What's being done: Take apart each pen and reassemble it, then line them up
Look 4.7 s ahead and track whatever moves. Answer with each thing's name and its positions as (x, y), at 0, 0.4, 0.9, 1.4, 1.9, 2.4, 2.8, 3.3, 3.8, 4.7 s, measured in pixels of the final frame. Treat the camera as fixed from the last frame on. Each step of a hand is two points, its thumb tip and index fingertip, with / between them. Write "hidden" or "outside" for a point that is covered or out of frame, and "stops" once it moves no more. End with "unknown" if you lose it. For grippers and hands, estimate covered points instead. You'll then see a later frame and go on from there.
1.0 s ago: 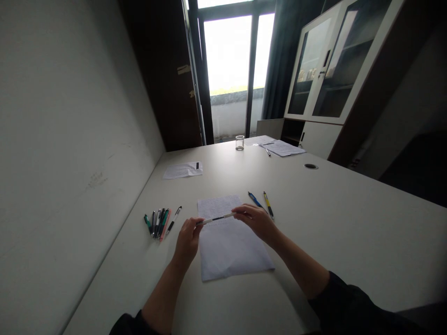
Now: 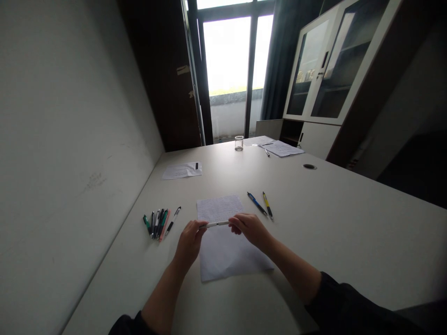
white pen: (219, 223) (218, 224) (218, 224) (219, 226) (219, 226) (218, 225) (219, 227) (219, 228) (218, 230) (239, 216)
left hand: (205, 229)/(208, 226) (205, 229)/(208, 226) (205, 229)/(208, 226) (206, 229)/(209, 226) (205, 229)/(209, 226) (205, 229)/(209, 227) (206, 230)/(210, 227) (207, 231)/(211, 229) (208, 231)/(212, 229) (205, 227)/(202, 216)
right hand: (231, 219)/(231, 229) (229, 224)/(230, 229) (230, 222)/(231, 229) (230, 223)/(232, 232) (228, 225)/(229, 229) (227, 227)/(226, 222) (228, 226)/(230, 230) (229, 226)/(231, 236) (228, 230)/(228, 233) (239, 213)/(242, 195)

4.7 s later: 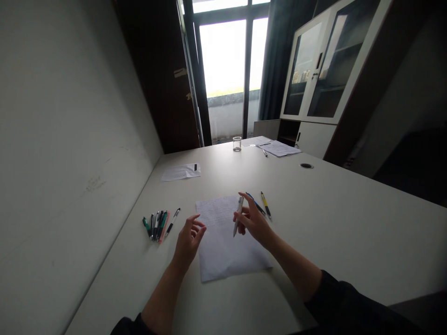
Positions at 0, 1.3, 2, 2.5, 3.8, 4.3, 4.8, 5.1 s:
left hand: (205, 228)/(201, 217) (205, 229)/(206, 222) (205, 230)/(206, 223) (205, 229)/(206, 223) (208, 240)/(206, 227) stops
right hand: (238, 213)/(240, 195) (243, 206)/(245, 193) (243, 207)/(246, 193) (241, 208)/(249, 191) (227, 215)/(232, 221) stops

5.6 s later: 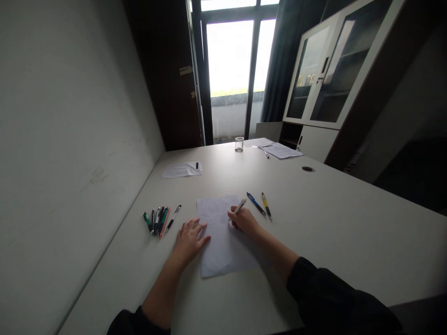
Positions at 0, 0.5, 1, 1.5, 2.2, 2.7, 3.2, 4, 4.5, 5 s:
white pen: (237, 209) (251, 199) (262, 201) (264, 208) stops
white pen with black grip: (173, 219) (173, 219) (173, 219) (173, 219) (173, 219) (173, 219) (173, 219) (175, 216) (194, 210) (221, 213)
right hand: (230, 214)/(234, 219) (243, 200)/(248, 210) (262, 202)/(266, 206) (265, 201)/(265, 202) (258, 200)/(258, 194) (259, 200)/(258, 197) (262, 197)/(260, 193) (266, 193)/(262, 191) (238, 207)/(232, 204) (220, 215)/(224, 195)

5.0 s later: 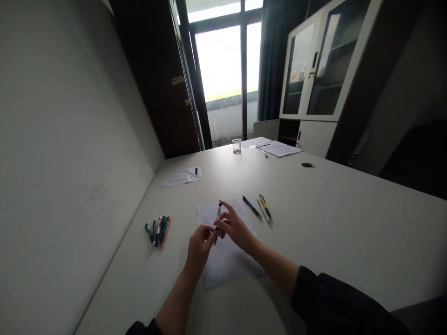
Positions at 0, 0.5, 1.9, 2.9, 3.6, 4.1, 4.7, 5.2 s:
white pen with black grip: (218, 220) (237, 204) (237, 209) (223, 221) (196, 232) stops
left hand: (215, 232)/(215, 233) (202, 227)/(206, 230) (203, 227)/(206, 231) (214, 234)/(216, 236) (210, 233)/(209, 232) (211, 233)/(210, 233) (208, 231)/(208, 233) (206, 230)/(205, 231)
right hand: (217, 222)/(220, 201) (237, 203)/(243, 187) (238, 205)/(240, 191) (224, 218)/(226, 201) (219, 226)/(221, 235) (218, 228)/(222, 240) (217, 229)/(219, 236) (214, 231)/(215, 234)

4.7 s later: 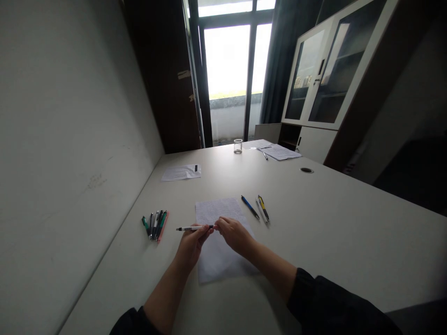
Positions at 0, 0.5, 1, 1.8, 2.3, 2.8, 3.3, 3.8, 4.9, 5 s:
white pen with black grip: (195, 228) (193, 227) (194, 228) (194, 228) (193, 228) (192, 227) (189, 226) (181, 225) (189, 225) (189, 225)
small pen tip cone: hidden hidden hidden hidden hidden (215, 226) (214, 225) (213, 229) (210, 239) (210, 239)
left hand: (208, 227)/(207, 229) (205, 226)/(204, 227) (206, 227)/(204, 231) (206, 228)/(203, 232) (206, 228)/(203, 230) (205, 227)/(203, 229) (201, 224)/(200, 226) (193, 220)/(189, 222) (200, 224)/(199, 225) (200, 224)/(198, 225)

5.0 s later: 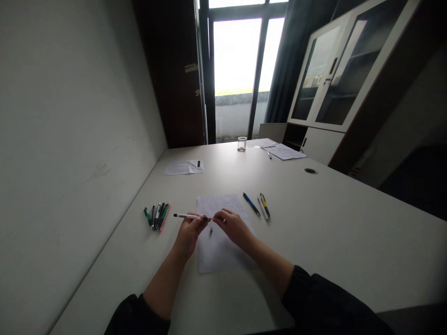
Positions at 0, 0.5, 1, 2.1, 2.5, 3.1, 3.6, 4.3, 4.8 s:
white pen with black grip: (191, 217) (188, 214) (185, 216) (187, 215) (186, 215) (188, 215) (198, 217) (221, 216) (226, 217)
thin pen ink refill: hidden (210, 215) (205, 216) (215, 219) (225, 217) (222, 234) (225, 237) (225, 237) hidden
small pen spring: hidden (218, 215) (219, 228) (212, 233) (212, 233) (212, 233) (212, 233) hidden hidden
left hand: (202, 216)/(200, 218) (200, 214)/(197, 215) (196, 213)/(194, 215) (200, 216)/(198, 217) (198, 214)/(195, 216) (201, 216)/(199, 216) (211, 219)/(210, 222) (230, 222)/(230, 222) (229, 221)/(230, 221)
right hand: (214, 219)/(214, 221) (220, 215)/(218, 217) (221, 228)/(220, 230) (220, 222)/(221, 225) (235, 219)/(237, 224) (229, 243)/(234, 246) (221, 231)/(222, 231) (228, 228)/(227, 227) (231, 231)/(227, 228)

